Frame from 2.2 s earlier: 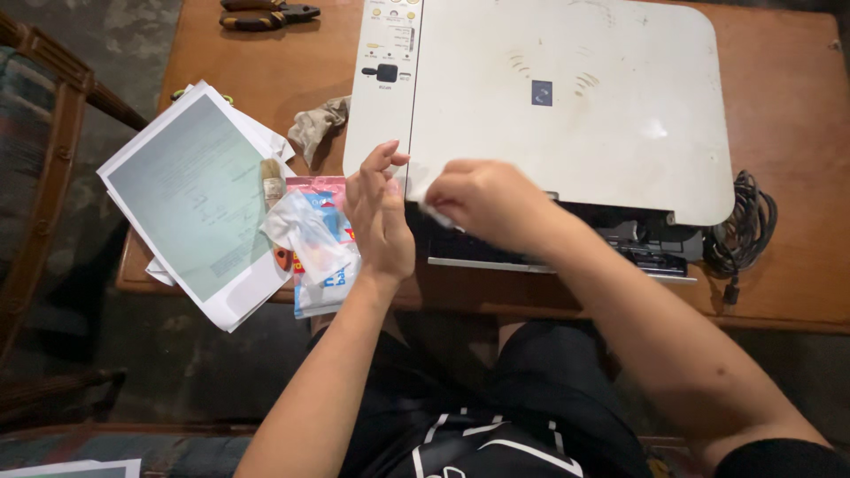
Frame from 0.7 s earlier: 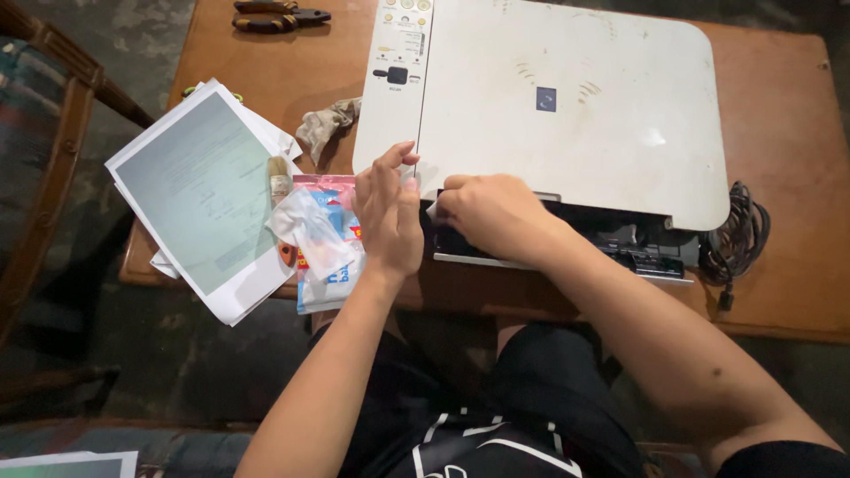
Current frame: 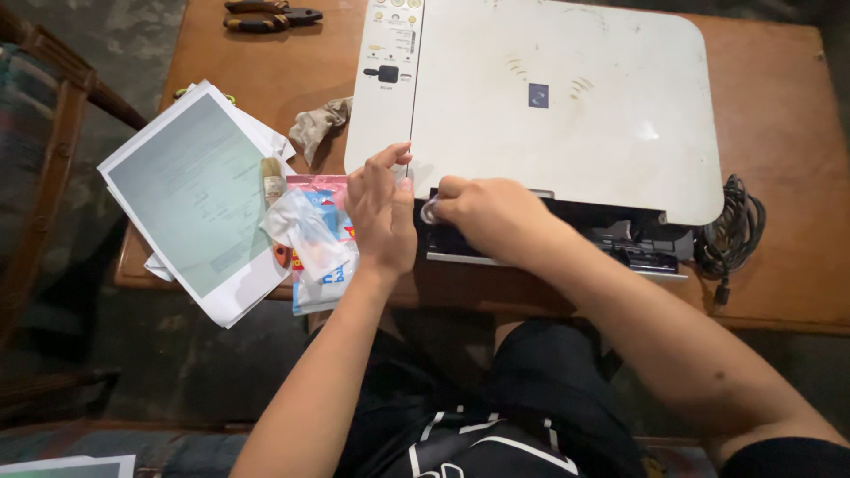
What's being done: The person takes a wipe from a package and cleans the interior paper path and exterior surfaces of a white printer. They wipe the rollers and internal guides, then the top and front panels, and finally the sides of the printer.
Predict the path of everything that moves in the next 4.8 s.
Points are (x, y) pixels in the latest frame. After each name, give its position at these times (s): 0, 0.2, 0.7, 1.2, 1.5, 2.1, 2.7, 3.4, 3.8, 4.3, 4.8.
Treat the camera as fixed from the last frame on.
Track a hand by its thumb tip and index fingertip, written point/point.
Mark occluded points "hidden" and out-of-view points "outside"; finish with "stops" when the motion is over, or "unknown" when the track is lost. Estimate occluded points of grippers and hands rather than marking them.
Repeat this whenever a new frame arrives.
white wet wipe: (430, 211) (462, 211) (442, 201) (429, 191) (531, 210) (564, 218) (578, 213) (640, 217) (676, 208) (637, 230) (636, 227)
right hand: (450, 218)/(442, 215) (503, 215)/(495, 213) (456, 203)/(469, 206) (440, 199)/(449, 188) (523, 201)/(538, 203) (577, 207)/(585, 205) (589, 207)/(599, 197) (646, 213)/(664, 199) (694, 208)/(686, 194) (655, 232)/(640, 224) (653, 240)/(641, 237)

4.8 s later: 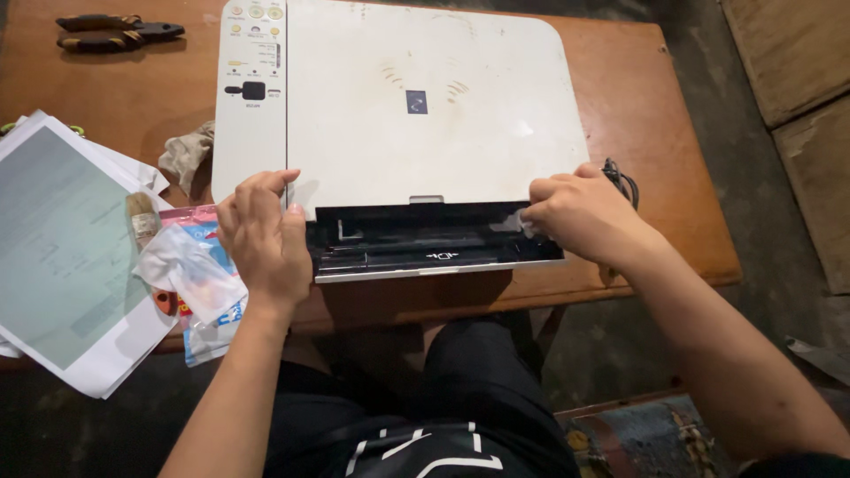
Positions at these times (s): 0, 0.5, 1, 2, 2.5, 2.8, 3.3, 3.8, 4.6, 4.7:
white wet wipe: (526, 222) (517, 221) (524, 220) (540, 223) (530, 206) (540, 208) (549, 217) (549, 212) (576, 216) (567, 224)
left hand: (297, 212)/(295, 178) (299, 210)/(298, 179) (298, 210)/(302, 182) (297, 212)/(305, 186) (299, 212)/(307, 188) stops
right hand: (541, 232)/(532, 230) (521, 225)/(519, 220) (539, 226)/(530, 222) (548, 230)/(547, 221) (531, 216)/(533, 203) (553, 217)/(538, 214) (567, 232)/(554, 222) (553, 259)/(542, 217) (568, 241)/(567, 228) (569, 252)/(563, 237)

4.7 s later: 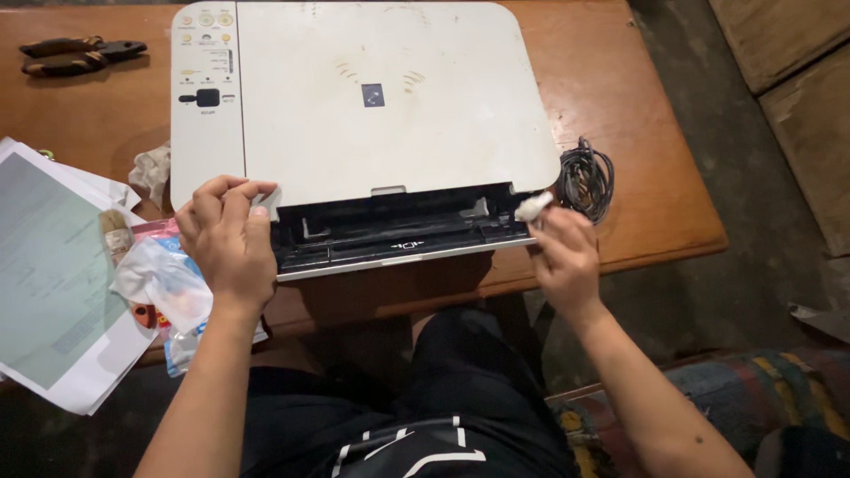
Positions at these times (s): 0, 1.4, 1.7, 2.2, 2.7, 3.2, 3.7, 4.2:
white wet wipe: (534, 207) (505, 206) (504, 210) (432, 225) (402, 220) (415, 220) (338, 228) (336, 229)
left hand: (264, 215)/(274, 194) (267, 216)/(274, 197) (266, 217)/(275, 197) (256, 208)/(255, 193) (219, 190)/(192, 161) (218, 189)/(194, 160) stops
right hand: (539, 235)/(531, 221) (509, 203)/(510, 182) (517, 206)/(514, 182) (448, 228)/(438, 221) (416, 230)/(416, 224) (431, 221)/(413, 221) (347, 236)/(349, 230) (342, 234)/(345, 237)

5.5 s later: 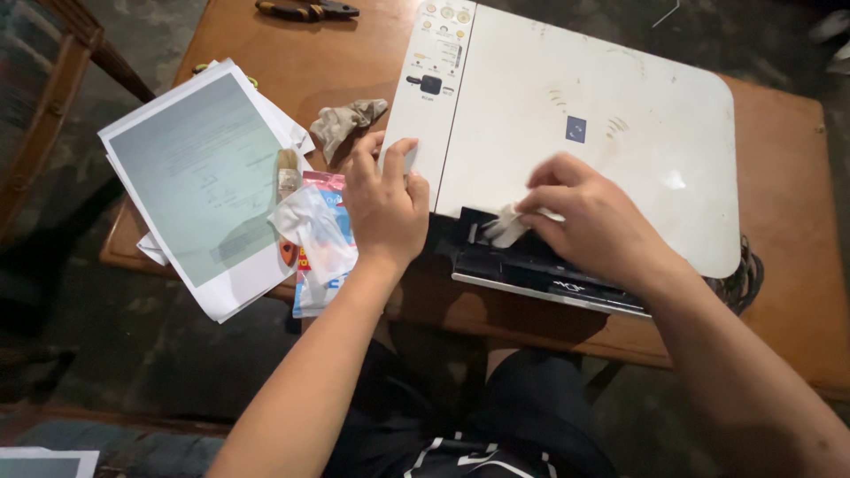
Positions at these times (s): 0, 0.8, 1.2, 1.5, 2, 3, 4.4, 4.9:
white wet wipe: (506, 227) (485, 238) (487, 240) (550, 252) (596, 265) hidden hidden hidden
right hand: (513, 223)/(514, 219) (493, 243)/(482, 243) (511, 246)/(495, 244) (563, 254)/(556, 260) (599, 264)/(605, 279) (594, 274)/(634, 303) (554, 251)/(563, 255) (577, 254)/(594, 274)

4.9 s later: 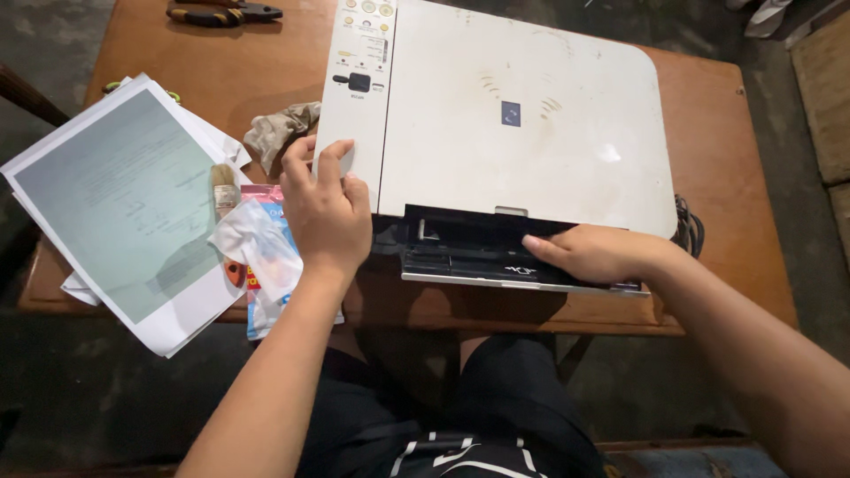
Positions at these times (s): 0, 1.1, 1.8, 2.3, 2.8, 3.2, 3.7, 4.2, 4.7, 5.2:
white wet wipe: hidden (515, 241) (491, 237) hidden hidden hidden hidden (524, 238) (490, 224) (503, 225)
right hand: (524, 241)/(546, 258) (522, 249)/(528, 250) (497, 234)/(501, 244) (444, 236)/(461, 247) (428, 226)/(455, 243) (449, 231)/(462, 242) (519, 240)/(543, 259) (539, 253)/(542, 248) (503, 226)/(510, 211) (520, 230)/(534, 212)

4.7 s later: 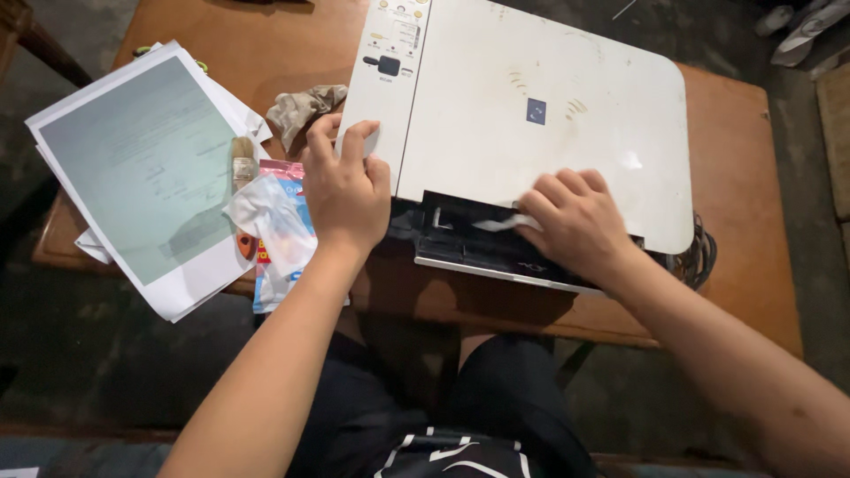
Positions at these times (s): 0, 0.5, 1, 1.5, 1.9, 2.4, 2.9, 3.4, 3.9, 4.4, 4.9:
white wet wipe: (507, 223) (520, 225) (557, 224) (607, 246) (588, 236) (612, 246) (636, 229) (619, 207) (619, 246) (642, 265) (626, 242)
right hand: (520, 226)/(529, 212) (537, 232)/(553, 215) (584, 218)/(590, 208) (640, 246)/(631, 224) (580, 226)/(582, 222) (625, 245)/(632, 236) (632, 240)/(636, 234) (633, 219)/(629, 212) (620, 247)/(624, 236) (640, 270)/(635, 267) (645, 266)/(632, 248)

